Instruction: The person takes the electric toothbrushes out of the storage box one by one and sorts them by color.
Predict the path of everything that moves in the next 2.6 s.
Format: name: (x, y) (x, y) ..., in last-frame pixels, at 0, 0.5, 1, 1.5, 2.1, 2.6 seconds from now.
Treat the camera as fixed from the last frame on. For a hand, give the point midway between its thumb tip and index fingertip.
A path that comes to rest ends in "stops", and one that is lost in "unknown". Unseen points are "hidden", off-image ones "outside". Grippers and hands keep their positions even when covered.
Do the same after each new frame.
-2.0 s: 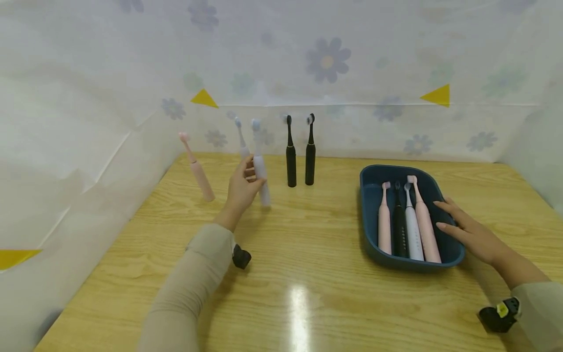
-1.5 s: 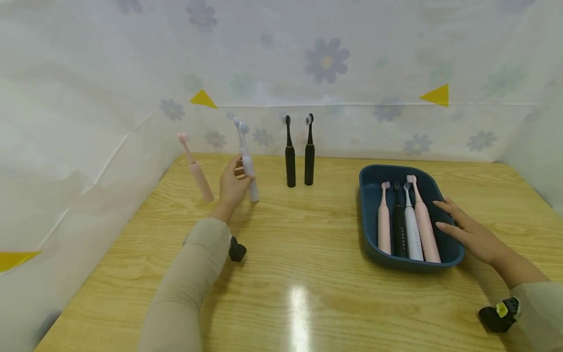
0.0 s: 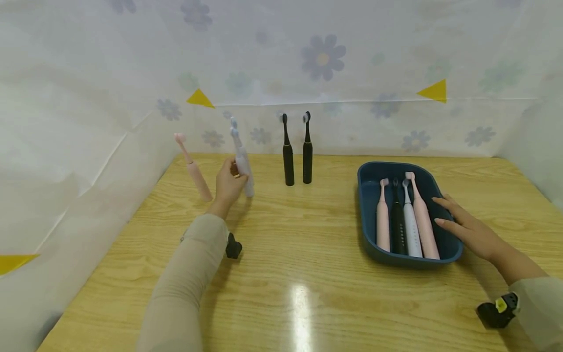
left hand: (247, 167) (246, 168) (244, 168) (269, 169) (317, 180) (353, 192)

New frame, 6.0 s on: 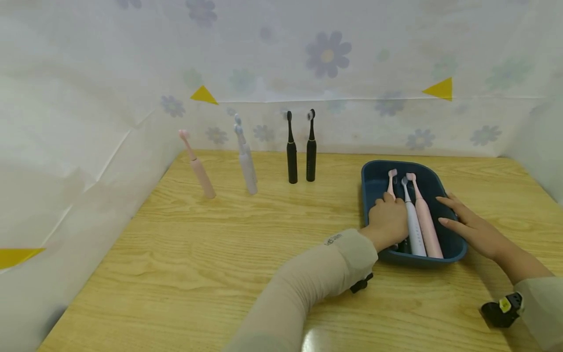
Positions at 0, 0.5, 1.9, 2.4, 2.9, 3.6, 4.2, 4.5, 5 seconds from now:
pink electric toothbrush: (390, 204) (394, 193) (370, 186) (338, 179) (298, 178) (237, 185) (202, 182) (190, 180) (187, 182)
left hand: (404, 212) (409, 204) (373, 188) (339, 185) (302, 187) (245, 193) (208, 187) (196, 186) (193, 186)

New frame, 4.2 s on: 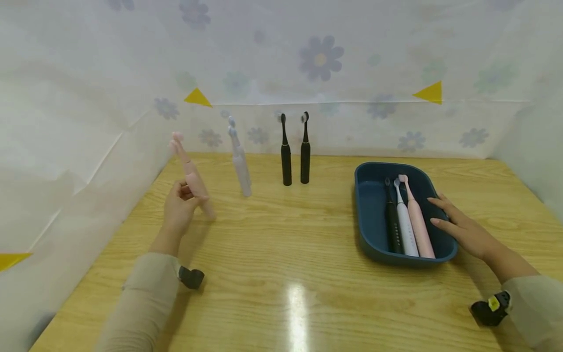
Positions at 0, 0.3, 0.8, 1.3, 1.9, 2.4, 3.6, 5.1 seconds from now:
pink electric toothbrush: (196, 184) (183, 183) stops
left hand: (202, 190) (189, 188) (186, 189) (189, 190) (190, 190) (188, 185) (232, 180) (357, 204)

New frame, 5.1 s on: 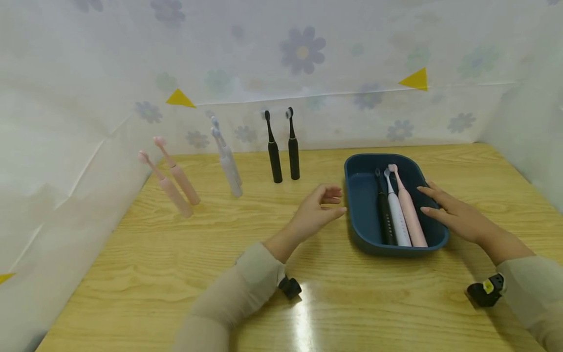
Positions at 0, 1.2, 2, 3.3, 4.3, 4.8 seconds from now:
black electric toothbrush: (384, 207) (384, 207) (383, 207) (381, 205) (384, 190) (376, 182)
left hand: (346, 198) (396, 204) (393, 209) (393, 213) (395, 186) (387, 180)

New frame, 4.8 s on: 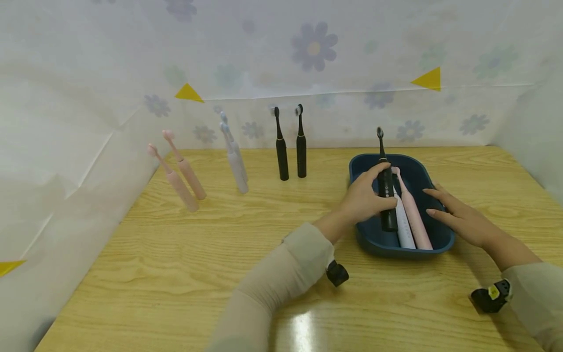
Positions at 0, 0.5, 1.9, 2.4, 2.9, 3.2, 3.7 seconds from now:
black electric toothbrush: (385, 183) (376, 175) (319, 155) (302, 157) (295, 158) stops
left hand: (397, 181) (381, 172) (324, 168) (308, 170) (300, 170) stops

